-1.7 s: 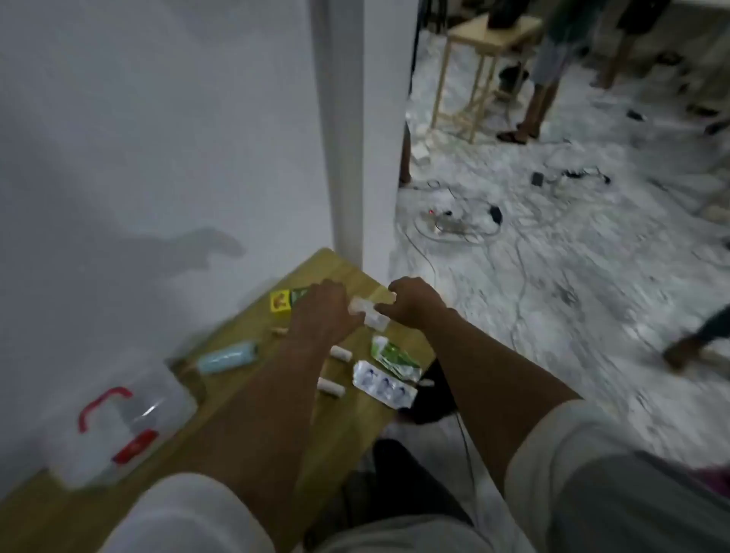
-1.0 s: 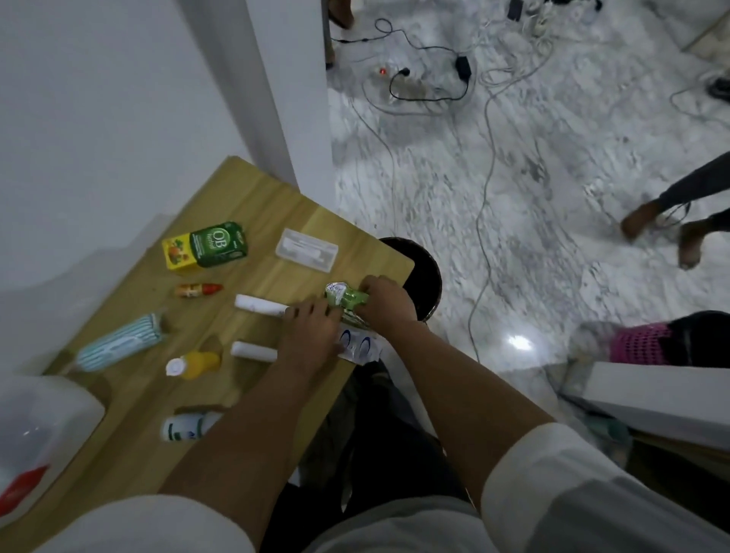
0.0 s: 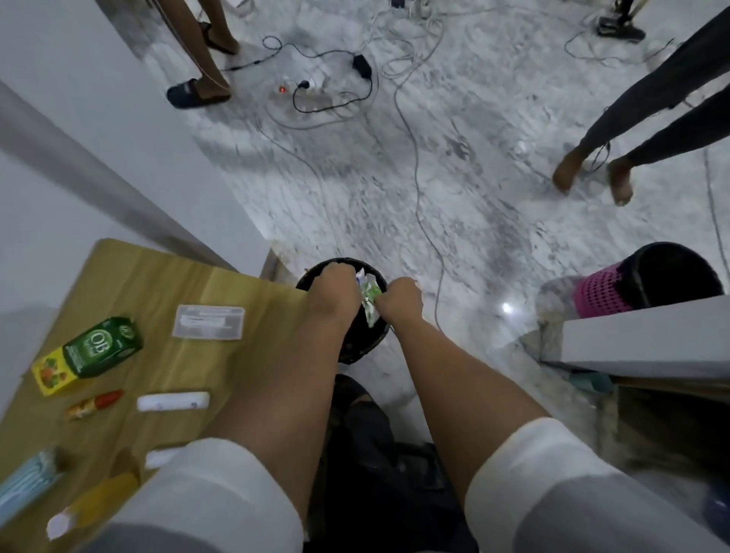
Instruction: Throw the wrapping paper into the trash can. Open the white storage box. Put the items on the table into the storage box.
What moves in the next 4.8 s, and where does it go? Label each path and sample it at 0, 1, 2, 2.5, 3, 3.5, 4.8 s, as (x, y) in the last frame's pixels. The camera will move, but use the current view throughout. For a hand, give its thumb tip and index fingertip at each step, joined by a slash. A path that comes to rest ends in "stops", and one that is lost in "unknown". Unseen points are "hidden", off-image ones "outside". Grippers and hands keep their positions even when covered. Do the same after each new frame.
green and yellow carton: (87, 355) (87, 355) (87, 355) (87, 355) (87, 355) (87, 355) (73, 377)
left hand: (341, 285)/(347, 289) outside outside outside outside outside outside
right hand: (386, 302)/(393, 298) outside outside outside outside outside (99, 388)/(79, 355)

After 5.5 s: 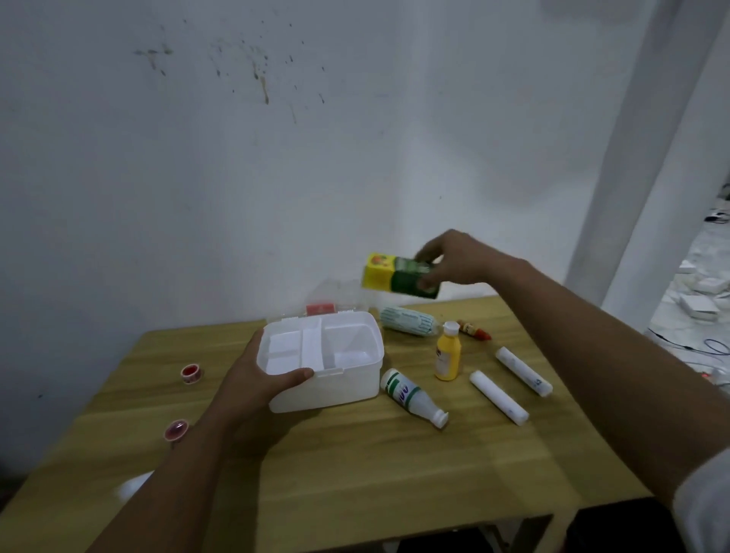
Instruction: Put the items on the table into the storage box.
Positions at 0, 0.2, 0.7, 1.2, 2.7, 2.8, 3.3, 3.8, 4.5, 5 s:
green and yellow carton: (400, 276) (366, 325) (345, 340) (325, 348) (328, 363) stops
clear flat plastic case: (593, 367) (593, 367) (593, 367) (593, 367) (533, 309) (496, 282) (344, 342) (330, 349) stops
light blue striped packet: (409, 322) (409, 322) (409, 322) (409, 322) (409, 322) (409, 322) (409, 322) (409, 322) (409, 322) (389, 318)
right hand: (424, 286)/(419, 263) (389, 324)/(378, 302) (367, 330)/(357, 308) (328, 358)/(327, 338) (543, 326)/(556, 318) (509, 306)/(517, 290) (371, 341)/(359, 320) (335, 360)/(327, 336) (381, 296)/(375, 291) (404, 326)/(404, 317)

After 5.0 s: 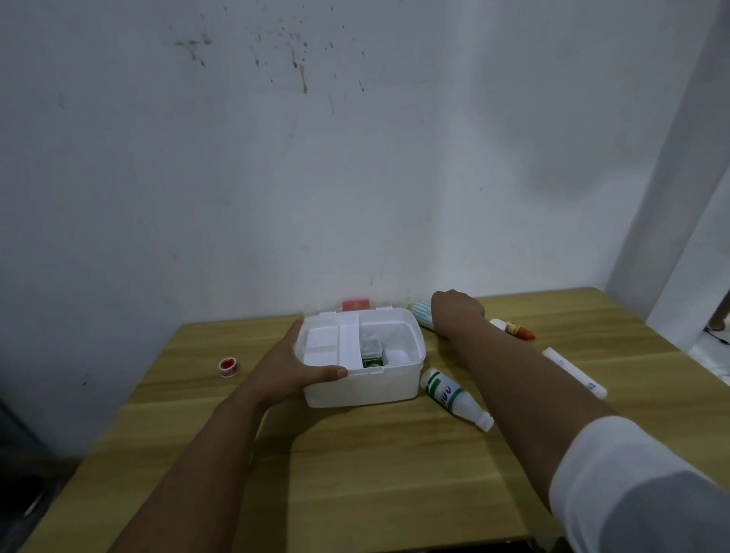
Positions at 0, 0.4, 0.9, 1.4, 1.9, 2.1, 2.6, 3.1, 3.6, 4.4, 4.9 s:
light blue striped packet: (427, 315) (428, 280) (393, 345) (393, 354) (368, 362) hidden hidden hidden hidden hidden hidden
yellow bottle with white cap: (512, 360) (512, 360) (512, 360) (512, 360) (512, 360) (512, 360) (506, 366) (413, 303) (400, 343) (395, 337) (395, 337)
white bottle with green label: (455, 399) (455, 399) (455, 399) (455, 399) (455, 399) (455, 399) (455, 399) (455, 399) (455, 399) (448, 362) (425, 285)
right hand: (442, 323)/(442, 313) (446, 286)/(445, 273) (414, 339)/(398, 322) (402, 345)/(389, 326) (377, 360)/(375, 357) (387, 345)/(387, 338) (489, 340)/(494, 329) (414, 275)/(408, 267) (401, 318)/(391, 295) (456, 360)/(468, 346) (421, 265)/(422, 247)

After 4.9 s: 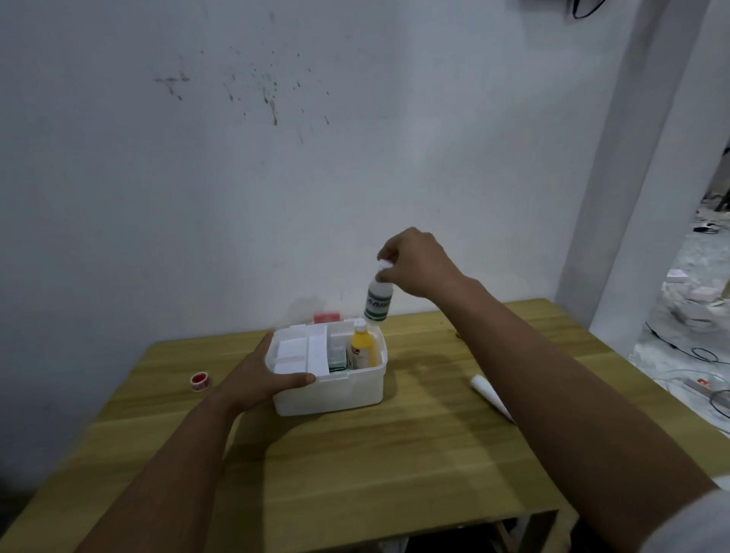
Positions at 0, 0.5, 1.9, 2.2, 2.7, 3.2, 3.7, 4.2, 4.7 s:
white bottle with green label: (380, 294) (366, 352) stops
small bottle with red cap: (473, 337) (473, 337) (344, 339) (350, 359) (351, 361) (351, 364) (352, 355) stops
white bandage roll with printed wrap: (502, 366) (502, 366) (502, 366) (502, 366) (502, 366) (502, 366) (516, 382) (524, 393) (459, 395)
white bandage roll: (489, 395) (489, 395) (489, 395) (489, 395) (489, 395) (489, 395) (489, 395) (489, 395) (448, 403)
right hand: (380, 278)/(382, 262) (373, 343)/(362, 333) (345, 330)/(345, 322) (349, 334)/(343, 336) (351, 330)/(344, 337) (356, 341)/(347, 346) (363, 305)/(359, 301) (472, 397)/(504, 370) (431, 380)/(440, 354)

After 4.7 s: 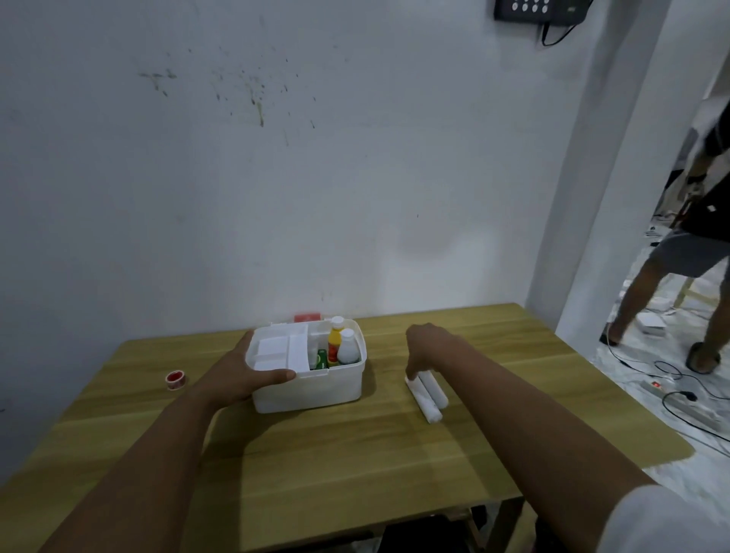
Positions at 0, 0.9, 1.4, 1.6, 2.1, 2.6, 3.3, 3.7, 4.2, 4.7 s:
white bandage roll with printed wrap: (433, 389) (362, 323) (348, 334) (352, 333) hidden hidden (357, 357) stops
white bandage roll: (423, 398) (355, 326) (340, 334) (341, 332) hidden hidden (343, 361) stops
red and white tape roll: (176, 379) (176, 379) (176, 379) (176, 379) (176, 379) (176, 379) (176, 379) (176, 379) (181, 377) (217, 333)
left hand: (294, 375)/(274, 330) (295, 376)/(274, 331) (294, 375)/(273, 331) (294, 375)/(273, 331) (294, 375)/(274, 331) (266, 348)/(236, 327) (191, 423)/(166, 417) (199, 381)/(175, 377) (190, 376)/(179, 374) (232, 329)/(222, 325)
right hand: (408, 378)/(417, 353) (348, 311)/(354, 290) (331, 339)/(339, 319) (333, 335)/(346, 320) (343, 352)/(351, 353) (335, 350)/(355, 312) (334, 386)/(352, 320) (327, 382)/(350, 315) (331, 371)/(347, 312) (331, 372)/(349, 315)

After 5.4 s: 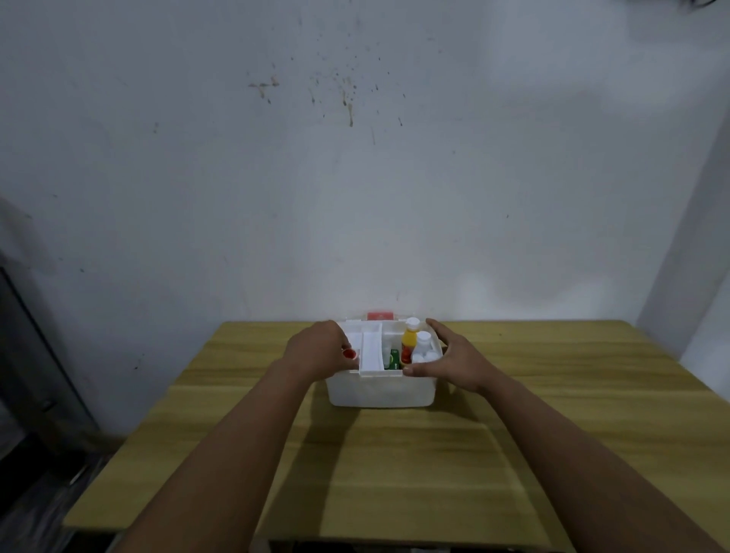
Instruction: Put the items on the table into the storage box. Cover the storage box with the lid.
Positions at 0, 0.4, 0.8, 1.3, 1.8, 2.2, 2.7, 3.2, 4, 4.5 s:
white storage box with clear hinged lid and red handle: (382, 366) (382, 365) (381, 365) (382, 365) (381, 364) (381, 370) (382, 370) (380, 374) (384, 376) (398, 337)
white gauze roll: (257, 444) (257, 444) (243, 443) (359, 330) (370, 354) (370, 354) (370, 354) (370, 354) hidden hidden
left hand: (353, 360)/(344, 358) (316, 345)/(318, 335) (276, 423)/(261, 423) (369, 320)/(354, 299) (348, 304)/(338, 312) (336, 304)/(333, 328) (336, 263)/(341, 293) (333, 275)/(332, 299) (373, 398)/(341, 331) (387, 353)/(363, 298)
right hand: (405, 374)/(426, 319) (405, 374)/(426, 321) (404, 375)/(427, 322) (405, 374)/(428, 320) (419, 332)/(435, 313) (421, 301)/(424, 333) (423, 274)/(426, 290) (439, 285)/(429, 304) (390, 395)/(420, 334) (409, 357)/(427, 301)

